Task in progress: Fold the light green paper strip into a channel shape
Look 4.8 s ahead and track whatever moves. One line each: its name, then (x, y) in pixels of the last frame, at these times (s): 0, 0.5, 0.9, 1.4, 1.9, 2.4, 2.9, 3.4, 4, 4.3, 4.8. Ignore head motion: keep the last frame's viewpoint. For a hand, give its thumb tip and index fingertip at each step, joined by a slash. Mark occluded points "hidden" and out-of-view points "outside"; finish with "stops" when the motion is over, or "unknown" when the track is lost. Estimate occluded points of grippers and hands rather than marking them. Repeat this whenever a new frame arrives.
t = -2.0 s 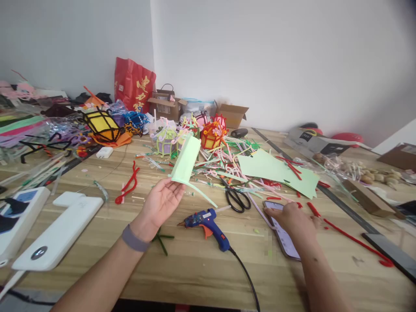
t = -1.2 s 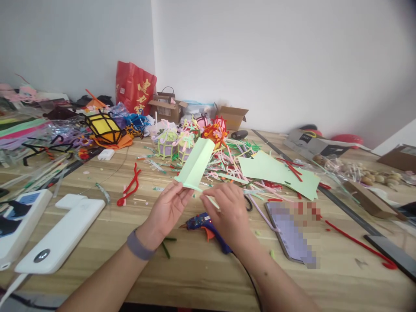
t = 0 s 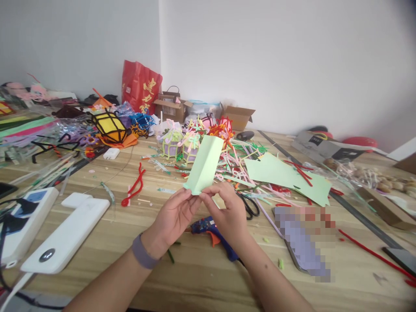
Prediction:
folded light green paper with pipe cleaner trim: (205, 165) (208, 166) (210, 165) (227, 168) (205, 161) (201, 164) (205, 168) (206, 165) (211, 166) (204, 163) (205, 171)
left hand: (193, 191)/(191, 188) (199, 194)/(195, 191) (203, 197)/(205, 187) (191, 186)/(196, 186) (186, 181)/(194, 177) (180, 180)/(189, 173) (199, 194)/(198, 185) (193, 187)/(189, 187) (196, 190)/(194, 187) (188, 184)/(185, 183) (184, 186)/(185, 182)
right hand: (203, 193)/(203, 197) (204, 195)/(205, 199) (209, 195)/(207, 198) (212, 199)/(209, 202) (208, 195)/(206, 195) (205, 196)/(202, 195) (205, 195)/(202, 196) (200, 197)/(199, 198) (203, 196)/(202, 198) (201, 199)/(201, 200) (378, 263)/(339, 254)

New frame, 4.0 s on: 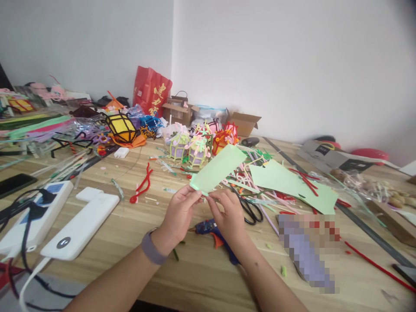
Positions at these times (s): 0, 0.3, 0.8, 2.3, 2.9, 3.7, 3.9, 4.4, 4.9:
folded light green paper with pipe cleaner trim: (218, 169) (212, 165) (211, 174) (212, 179) (215, 172) (219, 172) (215, 166) (230, 180) (229, 183)
left hand: (204, 191)/(202, 188) (196, 184)/(193, 184) (190, 187)/(192, 183) (191, 189)/(192, 186) (199, 187)/(194, 185) (201, 189)/(196, 183) (198, 187)/(194, 183) (197, 207)/(210, 211) (200, 205)/(211, 211)
right hand: (209, 197)/(207, 199) (208, 200)/(207, 200) (383, 275)/(344, 265) (339, 268)/(318, 279) (334, 269)/(318, 277) (334, 267)/(318, 278) (334, 268)/(318, 278) (332, 267)/(319, 278) (328, 263)/(317, 272)

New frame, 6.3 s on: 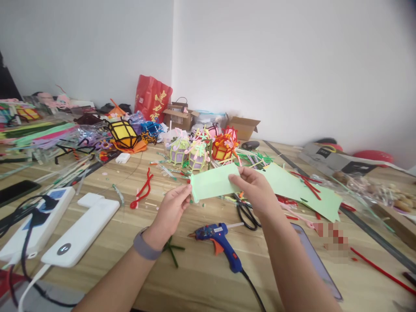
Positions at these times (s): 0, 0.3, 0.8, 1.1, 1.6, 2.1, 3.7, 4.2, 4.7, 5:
folded light green paper with pipe cleaner trim: (214, 182) (214, 183) (213, 180) (216, 181) (206, 171) (202, 167) (171, 171) (180, 170) (200, 171) (210, 179)
left hand: (194, 185)/(193, 192) (192, 185)/(192, 192) (192, 186)/(192, 194) (190, 185)/(191, 198) (187, 182)/(186, 181) (186, 183)/(190, 180) (181, 190)/(185, 176) (181, 190)/(184, 176) (187, 184)/(186, 178) (191, 186)/(182, 178)
right hand: (228, 175)/(230, 178) (227, 176)/(228, 179) (228, 177)/(228, 180) (230, 174)/(231, 177) (243, 169)/(241, 167) (200, 192)/(201, 194) (199, 215)/(194, 212) (210, 193)/(205, 194) (221, 183)/(219, 178) (228, 180)/(223, 173)

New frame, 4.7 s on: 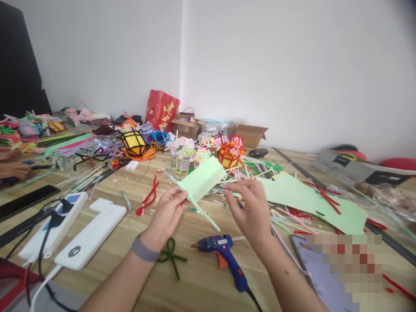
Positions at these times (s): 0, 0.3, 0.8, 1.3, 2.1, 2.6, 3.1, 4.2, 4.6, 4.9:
folded light green paper with pipe cleaner trim: (202, 179) (211, 187) (211, 188) (212, 184) (223, 209) (217, 201) (204, 186) (209, 192) stops
left hand: (190, 192)/(189, 186) (193, 195)/(185, 186) (187, 194)/(188, 188) (185, 194)/(179, 190) (200, 225)/(208, 232) (198, 215)/(205, 224) (183, 190)/(182, 186) (188, 195)/(186, 190) (184, 195)/(187, 193) (183, 195)/(187, 195)
right hand: (223, 192)/(221, 187) (230, 189)/(225, 182) (230, 189)/(225, 185) (232, 192)/(227, 191) (231, 191)/(211, 189) (212, 207)/(211, 186) (232, 186)/(228, 170) (225, 192)/(222, 187) (226, 193)/(220, 188) (225, 192)/(219, 189)

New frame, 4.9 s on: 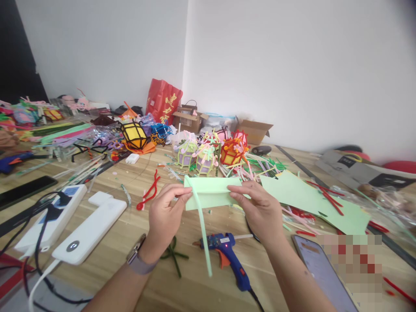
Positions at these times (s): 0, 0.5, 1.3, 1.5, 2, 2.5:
folded light green paper with pipe cleaner trim: (213, 192) (213, 193) (224, 199) (224, 197) (220, 201) (218, 195)
left hand: (188, 192)/(192, 193) (188, 193)/(193, 194) (199, 204)/(204, 207) (200, 204)/(204, 208) (198, 203)/(203, 207) (190, 199)/(196, 203)
right hand: (233, 192)/(227, 188) (226, 192)/(222, 187) (216, 205)/(210, 207) (215, 205)/(210, 205) (221, 203)/(219, 206) (268, 182)/(262, 180)

